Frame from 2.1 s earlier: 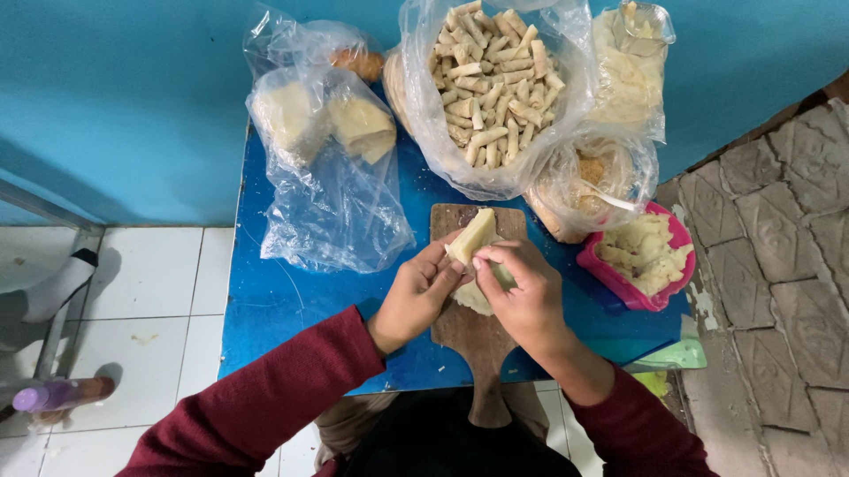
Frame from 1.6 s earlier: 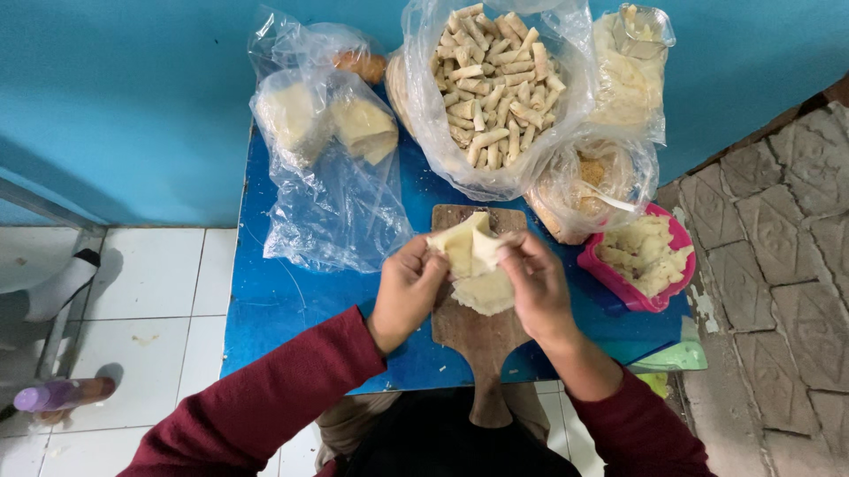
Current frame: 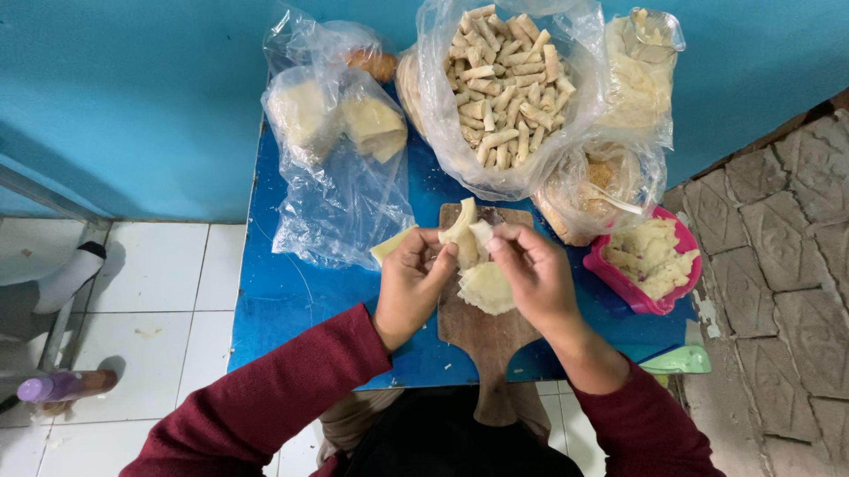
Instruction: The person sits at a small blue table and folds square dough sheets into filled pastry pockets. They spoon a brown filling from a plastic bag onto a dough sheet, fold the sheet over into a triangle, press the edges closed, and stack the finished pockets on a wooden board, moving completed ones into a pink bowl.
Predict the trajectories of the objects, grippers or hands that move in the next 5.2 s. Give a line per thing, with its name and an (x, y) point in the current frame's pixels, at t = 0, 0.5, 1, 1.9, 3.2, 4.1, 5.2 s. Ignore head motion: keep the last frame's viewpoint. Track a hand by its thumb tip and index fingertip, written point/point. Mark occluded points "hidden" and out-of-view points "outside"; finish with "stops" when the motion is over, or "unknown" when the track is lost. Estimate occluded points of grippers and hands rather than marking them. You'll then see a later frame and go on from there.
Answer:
stack of square dough sheets: (460, 232) (431, 229) (441, 237) (487, 251) (482, 253) (434, 250) (488, 254)
thin square dough sheet: (483, 238) (556, 248) (492, 283) (487, 306) (487, 306) hidden hidden
thin square dough sheet: hidden hidden hidden hidden (491, 269) (494, 288) (494, 300)
left hand: (453, 249)/(452, 241) (402, 230)/(410, 221) (416, 235)/(424, 228) (474, 277)/(477, 271) (477, 284)/(470, 269) (411, 251)/(417, 240) (478, 286)/(479, 276)
right hand: (491, 243)/(487, 236) (572, 244)/(567, 238) (493, 306)/(495, 302) (502, 277)/(505, 264) (502, 280)/(503, 263) (501, 315)/(506, 308) (495, 287)/(506, 272)

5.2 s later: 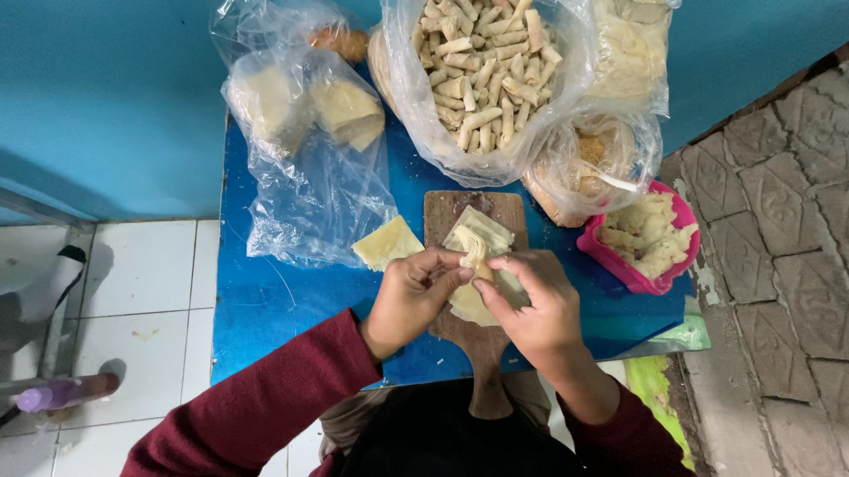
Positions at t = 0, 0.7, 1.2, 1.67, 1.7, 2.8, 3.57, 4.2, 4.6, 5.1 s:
stack of square dough sheets: (476, 244) (474, 243) (428, 249) (427, 248) (428, 248) (476, 246) (471, 248) (475, 248) (466, 257) (443, 254)
thin square dough sheet: hidden hidden (562, 265) (486, 294) (486, 293) (480, 318) stops
thin square dough sheet: hidden hidden hidden hidden hidden hidden hidden hidden (486, 264) (527, 254)
left hand: (468, 276)/(469, 265) (470, 277)/(460, 259) (406, 238)/(416, 227) (408, 238)/(414, 225) (408, 238)/(415, 226) (468, 277)/(470, 272) (470, 277)/(463, 262) (469, 281)/(463, 268) (461, 272)/(458, 266) (415, 249)/(426, 237)
right hand: (485, 279)/(495, 263) (494, 276)/(488, 269) (584, 264)/(577, 252) (494, 322)/(492, 312) (494, 324)/(491, 313) (489, 287)/(501, 268) (483, 281)/(484, 268) (480, 279)/(488, 272) (496, 278)/(493, 272) (571, 263)/(561, 246)

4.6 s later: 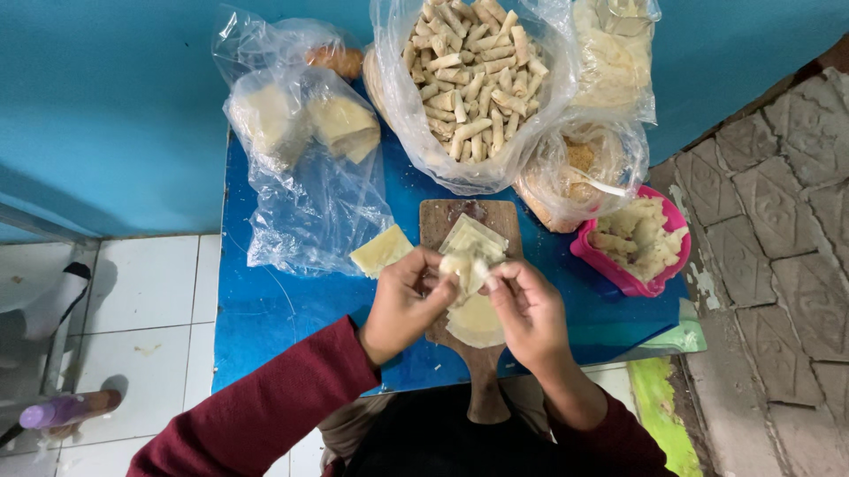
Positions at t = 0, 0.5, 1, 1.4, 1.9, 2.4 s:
stack of square dough sheets: (460, 262) (438, 261) (420, 252) (372, 257) (364, 242) (364, 242)
thin square dough sheet: (482, 270) (521, 260) (479, 313) (483, 309) (483, 320) (483, 320)
left hand: (457, 278)/(453, 272) (412, 257)/(422, 245) (403, 234)/(416, 229) (365, 230)/(367, 220) (353, 229)/(347, 186) (425, 293)/(424, 261)
right hand: (491, 283)/(488, 277) (564, 267)/(554, 250) (488, 334)/(495, 328) (474, 349)/(482, 344) (590, 300)/(614, 274) (597, 277)/(611, 227)

